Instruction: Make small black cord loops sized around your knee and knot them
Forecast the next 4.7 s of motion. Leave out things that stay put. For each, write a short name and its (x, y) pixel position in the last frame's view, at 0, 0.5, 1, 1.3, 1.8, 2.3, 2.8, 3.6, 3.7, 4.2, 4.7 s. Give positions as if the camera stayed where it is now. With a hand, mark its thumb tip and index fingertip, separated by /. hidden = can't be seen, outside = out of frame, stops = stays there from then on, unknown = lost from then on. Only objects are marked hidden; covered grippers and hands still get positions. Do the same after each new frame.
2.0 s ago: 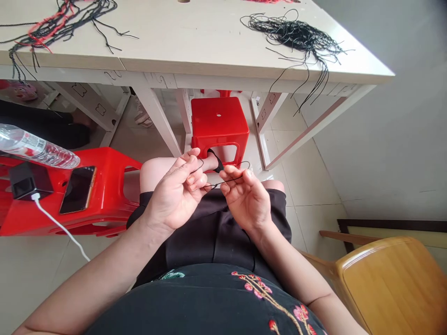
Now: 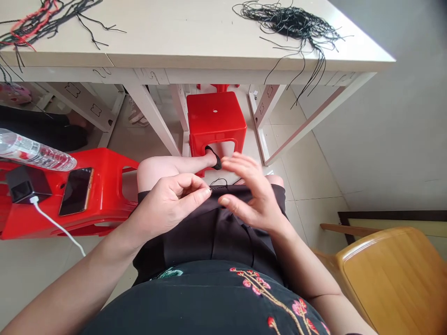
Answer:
thin black cord: (219, 183) (207, 183) (205, 177) (208, 182) (213, 188) (214, 190) (212, 193) (210, 193) (211, 196) (211, 196) (207, 197)
left hand: (212, 191)/(209, 198) (188, 189)/(187, 178) (174, 184)/(173, 170) (188, 189)/(189, 177) (214, 190)/(215, 183) (210, 194)/(216, 171) (210, 197)/(213, 168) (206, 195)/(202, 166) (207, 196)/(204, 166) (206, 193)/(207, 169) (208, 196)/(207, 176)
right hand: (227, 194)/(227, 173) (233, 183)/(230, 185) (239, 176)/(236, 181) (234, 179)/(230, 184) (215, 192)/(219, 193) (220, 190)/(219, 188) (215, 194)/(217, 194) (214, 203)/(219, 189) (209, 209)/(215, 183) (219, 192)/(216, 198) (209, 206)/(205, 198)

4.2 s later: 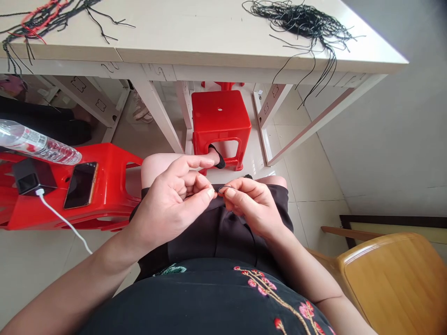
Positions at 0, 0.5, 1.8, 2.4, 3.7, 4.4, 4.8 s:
left hand: (214, 190)/(214, 166) (215, 193)/(214, 173) (211, 193)/(212, 164) (207, 194)/(209, 169) (217, 190)/(211, 169) (202, 198)/(207, 173) (206, 199)/(209, 172)
right hand: (226, 189)/(223, 196) (216, 203)/(212, 195) (218, 200)/(212, 199) (217, 200)/(213, 194) (218, 197)/(222, 202) (212, 198)/(216, 195) (212, 194)/(218, 199)

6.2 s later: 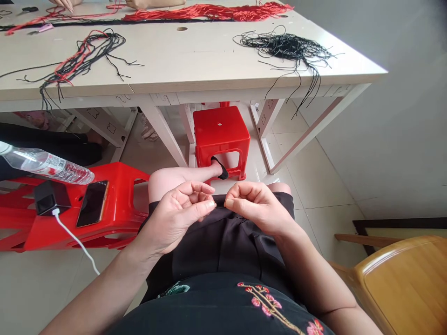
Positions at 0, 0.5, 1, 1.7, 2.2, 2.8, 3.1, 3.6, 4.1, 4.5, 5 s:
thin black cord: (220, 204) (227, 189) (226, 179) (237, 184) (228, 178) (221, 174) (241, 180) (239, 184) (222, 179) (218, 187) (217, 187)
left hand: (215, 201)/(212, 194) (200, 193)/(192, 187) (225, 179)/(218, 178) (241, 186)/(232, 183) (214, 175)/(206, 173) (216, 179)/(209, 177) (229, 182)/(219, 180) (229, 184)/(222, 183) (214, 174)/(206, 173) (215, 177)/(212, 173) (221, 186)/(223, 180)
right hand: (225, 202)/(234, 210) (262, 184)/(266, 190) (244, 204)/(236, 194) (238, 187)/(235, 170) (243, 192)/(239, 188) (210, 214)/(224, 181) (227, 201)/(238, 185) (229, 196)/(248, 176) (231, 194)/(224, 189) (226, 199)/(219, 198) (221, 191)/(220, 193)

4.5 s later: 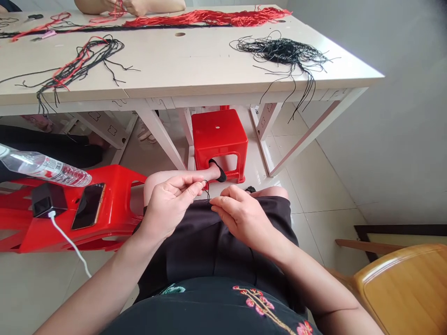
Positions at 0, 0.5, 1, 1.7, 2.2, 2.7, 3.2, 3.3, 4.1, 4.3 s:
thin black cord: (208, 194) (206, 195) (208, 194) (211, 194) (209, 187) (206, 191) (218, 202) (216, 198) (213, 191) (214, 192)
left hand: (204, 183)/(202, 179) (210, 193)/(213, 187) (213, 197)/(212, 187) (215, 202)/(208, 195) (204, 191)/(198, 187) (203, 190)/(197, 184) (215, 201)/(206, 192) (212, 195)/(203, 188) (209, 189)/(201, 186) (209, 191)/(200, 189)
right hand: (215, 206)/(209, 205) (209, 198)/(208, 201) (209, 197)/(210, 198) (212, 187)/(214, 189) (222, 187)/(223, 188) (213, 213)/(208, 210) (213, 195)/(214, 196) (212, 198)/(213, 198) (211, 194)/(212, 199) (210, 196)/(213, 203)

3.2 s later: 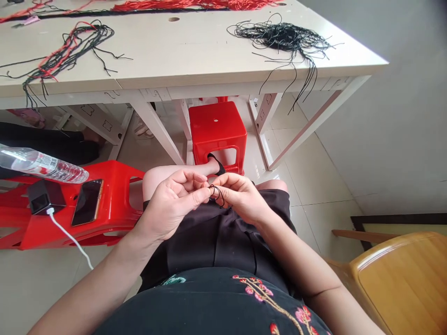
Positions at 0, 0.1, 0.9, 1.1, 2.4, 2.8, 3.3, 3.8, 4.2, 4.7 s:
thin black cord: (217, 195) (215, 191) (212, 184) (213, 184) (211, 186) (212, 185) (213, 186) (216, 187) (207, 188) (211, 187)
left hand: (214, 193)/(205, 185) (211, 187)/(201, 180) (207, 182)/(199, 178) (207, 183)/(199, 182) (206, 181)/(197, 179) (205, 181)/(196, 179) (205, 182)/(197, 180) (194, 175)/(186, 172) (200, 175)/(193, 174) (207, 181)/(200, 179)
right hand: (212, 188)/(213, 189) (211, 191)/(212, 191) (210, 187)/(211, 192) (209, 189)/(213, 196) (218, 194)/(220, 199) (218, 193)/(221, 188) (226, 192)/(227, 191) (251, 210)/(247, 200) (224, 240)/(218, 224) (209, 202)/(208, 204)

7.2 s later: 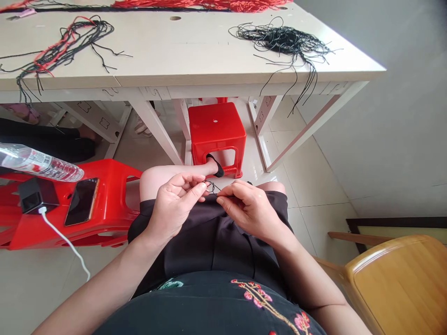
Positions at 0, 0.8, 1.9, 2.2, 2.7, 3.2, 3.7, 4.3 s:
thin black cord: (212, 188) (215, 189) (215, 191) (222, 195) (222, 210) (221, 193) (217, 204) (211, 193)
left hand: (208, 184)/(204, 181) (213, 193)/(214, 189) (212, 195)/(209, 190) (218, 208)/(219, 202) (212, 201)/(211, 199) (218, 206)/(221, 200) (214, 209)/(218, 210) (217, 197)/(215, 196)
right hand: (220, 200)/(219, 203) (215, 196)/(219, 202) (224, 194)/(225, 200) (229, 185)/(232, 196) (238, 222)/(241, 229) (226, 202)/(225, 209) (220, 201)/(225, 209) (213, 208)/(217, 195)

